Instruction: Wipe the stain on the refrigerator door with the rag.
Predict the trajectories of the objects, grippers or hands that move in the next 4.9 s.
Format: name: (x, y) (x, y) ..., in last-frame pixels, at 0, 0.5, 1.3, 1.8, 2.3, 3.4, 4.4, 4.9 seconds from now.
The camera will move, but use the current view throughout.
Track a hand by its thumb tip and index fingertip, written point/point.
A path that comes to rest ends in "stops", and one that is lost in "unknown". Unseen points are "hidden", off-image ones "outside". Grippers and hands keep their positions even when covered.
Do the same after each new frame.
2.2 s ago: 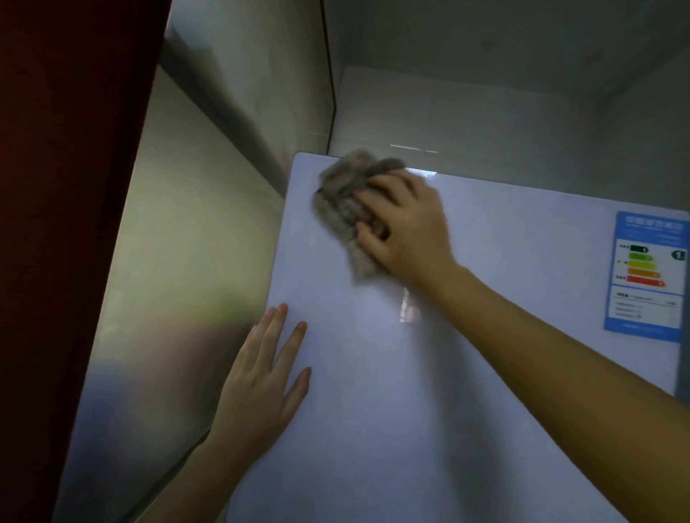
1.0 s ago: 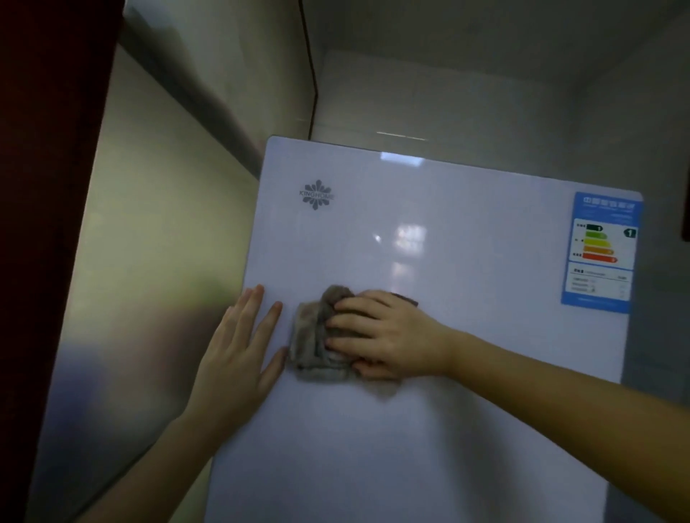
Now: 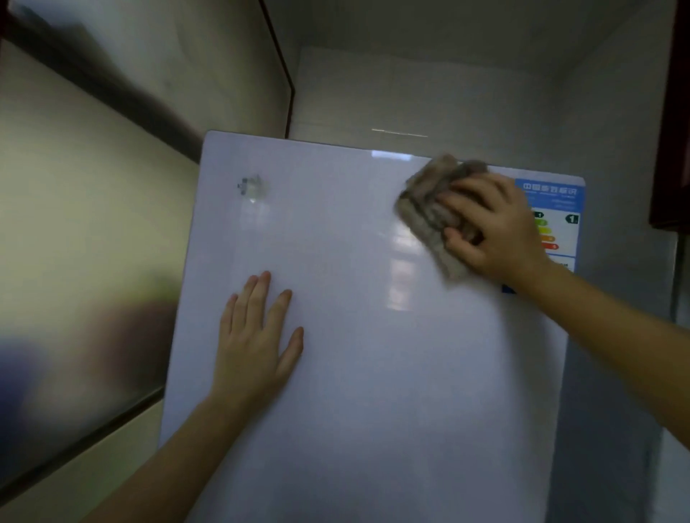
gray-brown rag: (442, 211) (426, 310) (469, 376) (462, 460) (495, 338) (348, 362) (267, 354) (277, 240)
left hand: (294, 325)/(281, 293) (334, 323)/(325, 287) (354, 323)/(346, 286) (357, 327)/(348, 287) (358, 332)/(348, 290) (269, 358)/(267, 314) (211, 384)/(203, 342) (191, 418)/(183, 378)
right hand: (446, 226)/(444, 194) (440, 324)/(423, 299) (486, 396)/(466, 371) (476, 482)/(459, 461) (499, 355)/(497, 321) (361, 375)/(354, 350) (279, 369)/(270, 345) (283, 255)/(284, 226)

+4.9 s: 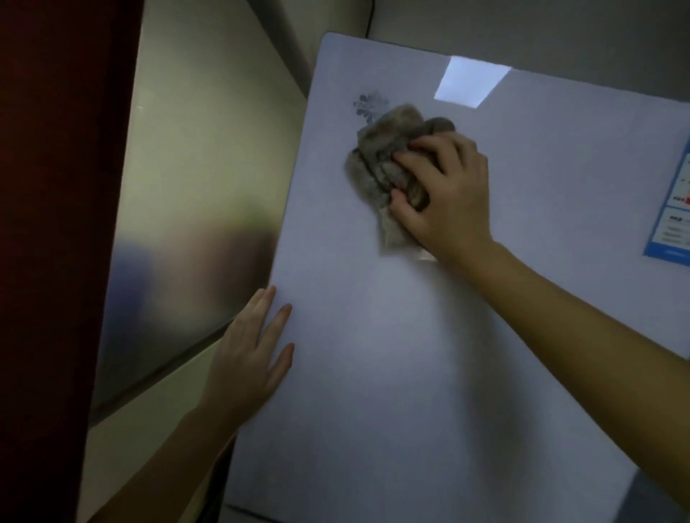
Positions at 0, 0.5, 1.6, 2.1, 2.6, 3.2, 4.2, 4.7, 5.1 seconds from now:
gray-brown rag: (395, 170) (326, 276) (319, 418) (455, 269) (482, 368) (505, 434) (610, 371) outside (564, 433)
left hand: (288, 341)/(279, 303) (270, 384)/(259, 342) (269, 393)/(254, 352) (328, 369)/(326, 327) (366, 368)/(364, 323) (450, 383)/(448, 341) (452, 382)/(446, 339) (455, 388)/(446, 341) (444, 404)/(440, 363)
right hand: (399, 187)/(404, 155) (336, 288)/(332, 263) (335, 430)/(324, 421) (459, 290)/(469, 258) (476, 389)/(492, 352) (510, 460)/(509, 422) (606, 391)/(624, 353) outside (562, 455)/(569, 420)

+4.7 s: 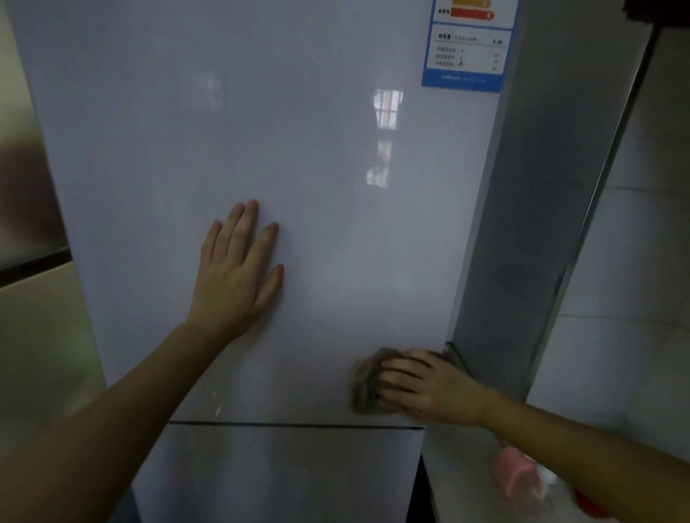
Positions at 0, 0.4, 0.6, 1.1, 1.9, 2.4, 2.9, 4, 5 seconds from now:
gray-brown rag: (382, 381) (393, 282) (399, 293) (380, 363) (251, 370) (223, 410) (216, 298) (161, 398) (161, 430)
left hand: (277, 262)/(265, 221) (274, 280)/(266, 244) (254, 307)/(249, 274) (244, 333)/(242, 299) (162, 345)/(153, 312) (154, 356)/(148, 322) (145, 358)/(141, 323) (121, 421)/(117, 387) (105, 458)/(114, 431)
right hand: (395, 384)/(380, 385) (392, 301)/(395, 270) (386, 312)/(401, 282) (354, 374)/(387, 352) (265, 386)/(248, 364) (235, 416)/(220, 404) (221, 318)/(216, 285) (177, 402)/(158, 393) (175, 428)/(166, 427)

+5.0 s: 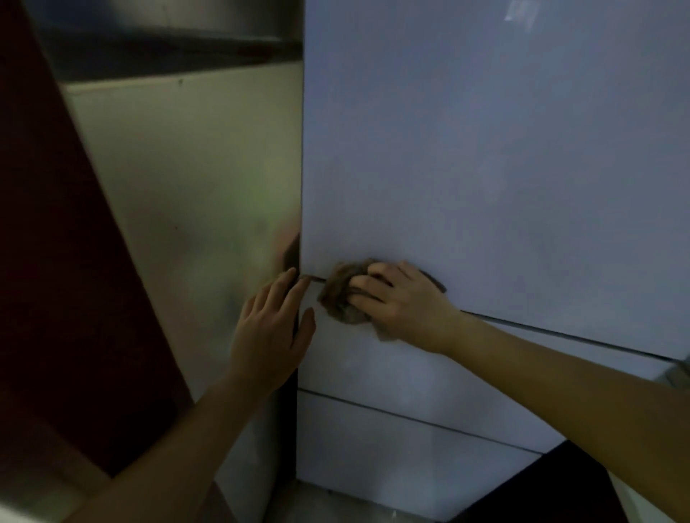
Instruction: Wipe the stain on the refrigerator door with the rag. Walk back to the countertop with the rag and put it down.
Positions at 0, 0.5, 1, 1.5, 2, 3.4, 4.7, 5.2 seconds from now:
gray-brown rag: (354, 293) (464, 472) outside outside hidden hidden hidden hidden
left hand: (308, 309)/(303, 285) (351, 444)/(348, 429) (427, 519)/(422, 522) outside outside unknown
right hand: (370, 295)/(357, 292) (464, 448)/(462, 444) outside outside unknown

